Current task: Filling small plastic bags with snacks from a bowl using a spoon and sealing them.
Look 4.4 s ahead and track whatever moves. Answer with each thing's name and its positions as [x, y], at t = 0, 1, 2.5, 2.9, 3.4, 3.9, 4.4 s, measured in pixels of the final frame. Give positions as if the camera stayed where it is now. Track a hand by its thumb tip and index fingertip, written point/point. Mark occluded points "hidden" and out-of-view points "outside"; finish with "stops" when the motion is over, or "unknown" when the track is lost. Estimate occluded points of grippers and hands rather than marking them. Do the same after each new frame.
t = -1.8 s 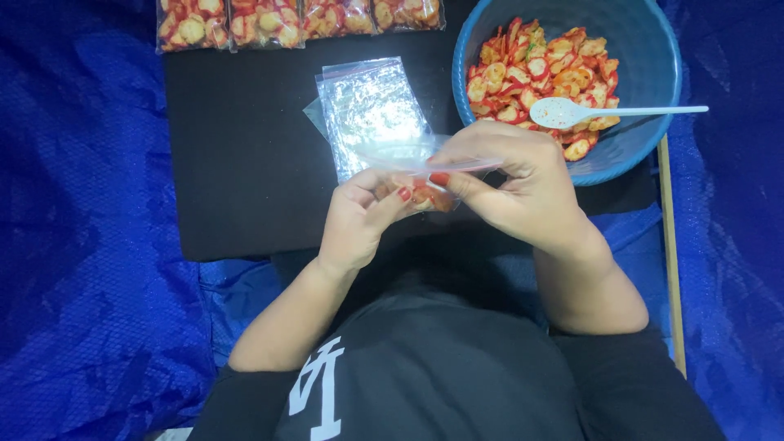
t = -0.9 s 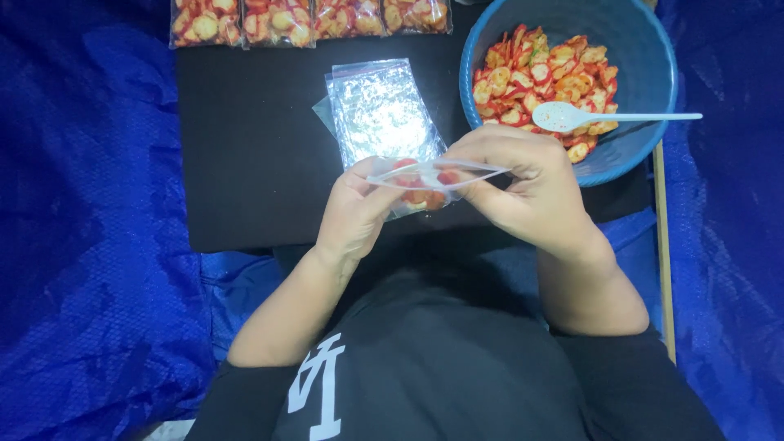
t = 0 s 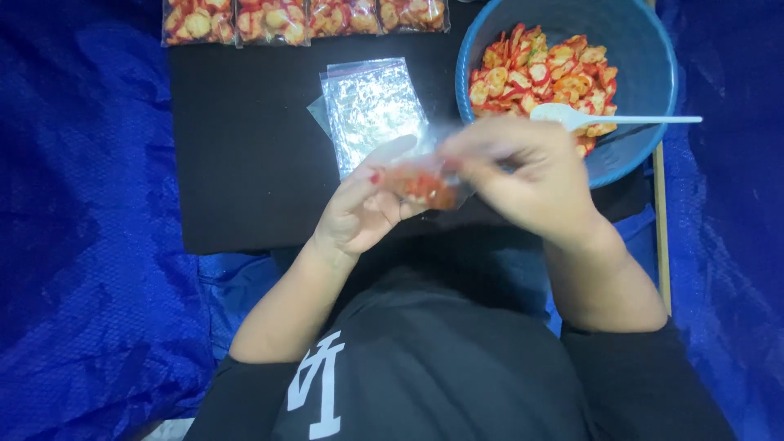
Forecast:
clear zip bag with a few snacks: [420, 175] [421, 138] [435, 108] [441, 99] [453, 98] [447, 97] [439, 99]
white plastic spoon: [600, 119] [600, 119] [600, 119] [600, 119] [597, 115] [593, 106] [546, 115]
left hand: [381, 170]/[416, 135] [430, 188]/[429, 157] [492, 145]/[397, 42] [456, 134]/[445, 37] [486, 157]/[448, 32] [479, 149]/[449, 33] [470, 156]/[441, 37]
right hand: [445, 155]/[441, 162] [453, 111]/[450, 104] [454, 98]/[442, 104] [477, 129]/[424, 125] [598, 130]/[609, 95] [623, 120]/[603, 106] [570, 126]/[567, 127]

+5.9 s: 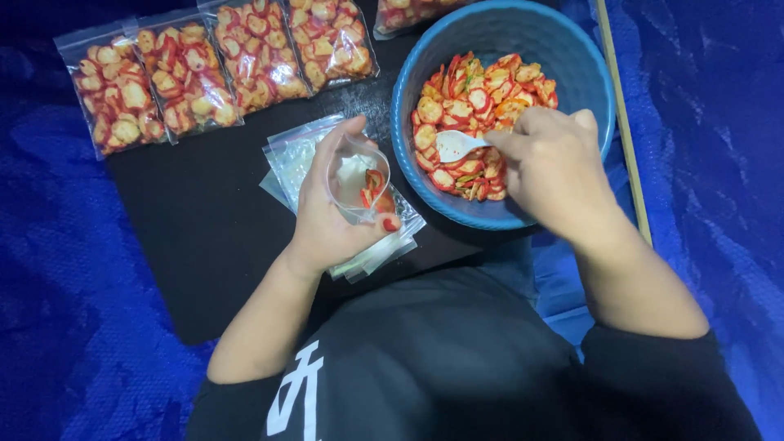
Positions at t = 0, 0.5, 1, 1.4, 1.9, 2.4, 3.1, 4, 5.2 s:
clear zip bag with a few snacks: [363, 184] [364, 184] [373, 185] [364, 186] [344, 191] [350, 162] [361, 172] [360, 175] [356, 170]
white plastic spoon: [483, 142] [495, 150] [508, 128] [481, 126] [492, 141] [476, 141] [482, 159] [452, 128] [474, 139]
left hand: [397, 223]/[360, 123] [401, 224]/[364, 124] [409, 222]/[371, 127] [396, 226]/[365, 127] [324, 170]/[330, 111] [398, 199]/[354, 98] [405, 220]/[365, 113] [388, 213]/[367, 115] [387, 211]/[362, 109]
right hand: [514, 154]/[489, 138] [531, 156]/[507, 141] [559, 123]/[531, 123] [551, 118]/[498, 122] [521, 159]/[512, 149] [497, 148]/[484, 142] [512, 161]/[493, 154] [514, 112]/[469, 126] [502, 146]/[482, 138]

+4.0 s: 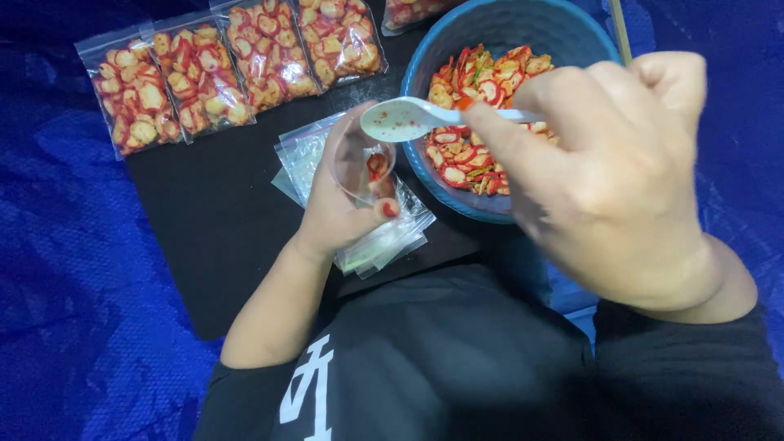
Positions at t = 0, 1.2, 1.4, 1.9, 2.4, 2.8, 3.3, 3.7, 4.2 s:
clear zip bag with a few snacks: [369, 169] [365, 164] [368, 161] [377, 174] [333, 184] [363, 172] [375, 163] [381, 163] [360, 174]
white plastic spoon: [458, 118] [483, 133] [500, 136] [450, 125] [524, 122] [522, 133] [482, 135] [515, 118] [497, 113]
left hand: [397, 206]/[376, 110] [396, 204]/[370, 103] [399, 204]/[373, 101] [408, 210]/[376, 106] [296, 228]/[314, 117] [394, 210]/[377, 128] [409, 209]/[388, 109] [421, 210]/[390, 112] [386, 221]/[364, 117]
right hand: [521, 101]/[475, 116] [511, 139]/[491, 132] [527, 139]/[509, 132] [507, 116]/[467, 126] [558, 116]/[544, 125] [567, 149]/[532, 137] [517, 144]/[489, 134] [549, 119]/[529, 114] [575, 114]/[521, 118]

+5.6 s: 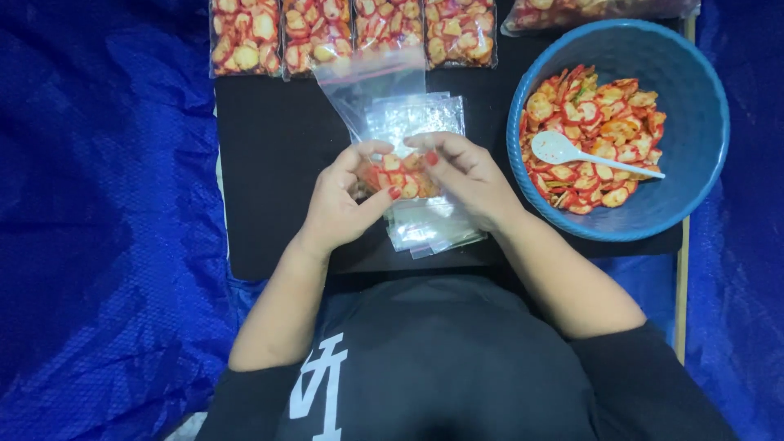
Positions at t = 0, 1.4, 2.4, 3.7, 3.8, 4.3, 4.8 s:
clear zip bag with a few snacks: [385, 135] [424, 150] [428, 173] [417, 152] [417, 161] [410, 166] [408, 171]
left hand: [394, 194]/[385, 147] [398, 197]/[392, 155] [410, 197]/[393, 158] [413, 197]/[406, 179] [414, 196]/[406, 180] [395, 185]/[399, 169] [386, 175]/[387, 164]
right hand: [424, 149]/[405, 137] [422, 177]/[421, 155] [433, 180]/[431, 155] [431, 184]/[426, 162] [432, 193]/[428, 165] [425, 190]/[426, 173] [430, 186]/[426, 173]

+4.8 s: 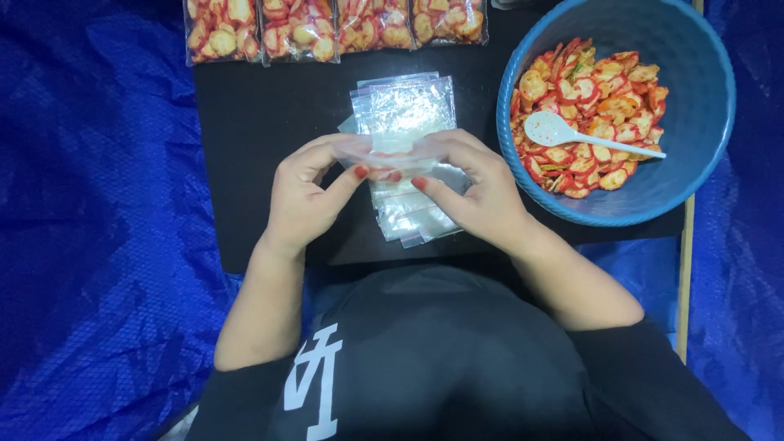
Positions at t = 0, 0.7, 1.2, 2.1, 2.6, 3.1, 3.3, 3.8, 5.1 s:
clear zip bag with a few snacks: [392, 159] [402, 173] [387, 174] [467, 142] [489, 106] [503, 117] [499, 126] [501, 135] [503, 148]
white plastic spoon: [584, 138] [584, 138] [584, 138] [584, 138] [584, 138] [578, 145] [579, 144] [728, 59] [720, 60]
left hand: [369, 164]/[371, 152] [393, 187]/[383, 130] [392, 180]/[365, 131] [504, 184]/[451, 77] [516, 159]/[501, 65] [522, 185]/[520, 70] [515, 209]/[517, 76] [515, 198]/[522, 88] [520, 182]/[516, 100]
right hand: [416, 174]/[411, 160] [417, 176]/[410, 161] [409, 206]/[404, 172] [489, 172]/[464, 154] [612, 152]/[604, 108] [613, 159]/[618, 166] [611, 153]/[615, 159] [752, 65]/[759, 81] [742, 101]/[741, 78]

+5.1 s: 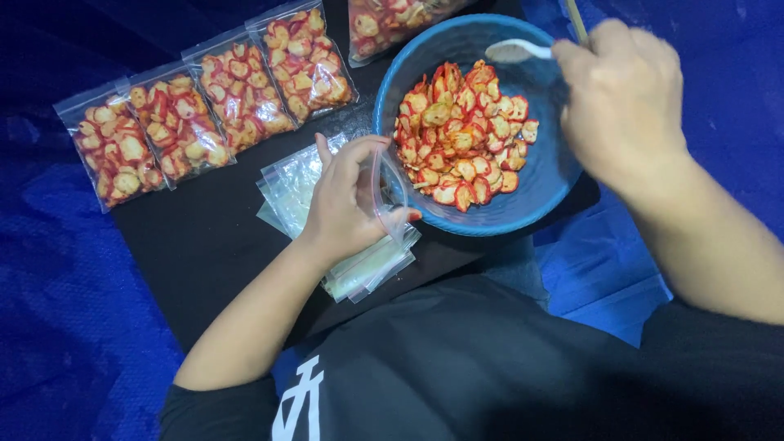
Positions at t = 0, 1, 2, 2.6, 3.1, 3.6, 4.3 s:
white plastic spoon: [544, 53] [531, 115] [559, 151] [475, 160] [460, 168] [427, 169] [488, 189]
left hand: [417, 215]/[381, 149] [413, 211]/[383, 150] [413, 211]/[383, 148] [419, 247]/[384, 148] [415, 253]/[386, 152] stops
right hand: [576, 81]/[567, 62] [571, 100]/[586, 123] [610, 165]/[581, 148] [512, 190]/[510, 176] [489, 180]/[492, 183] [451, 182]/[452, 185] [524, 201]/[524, 209]

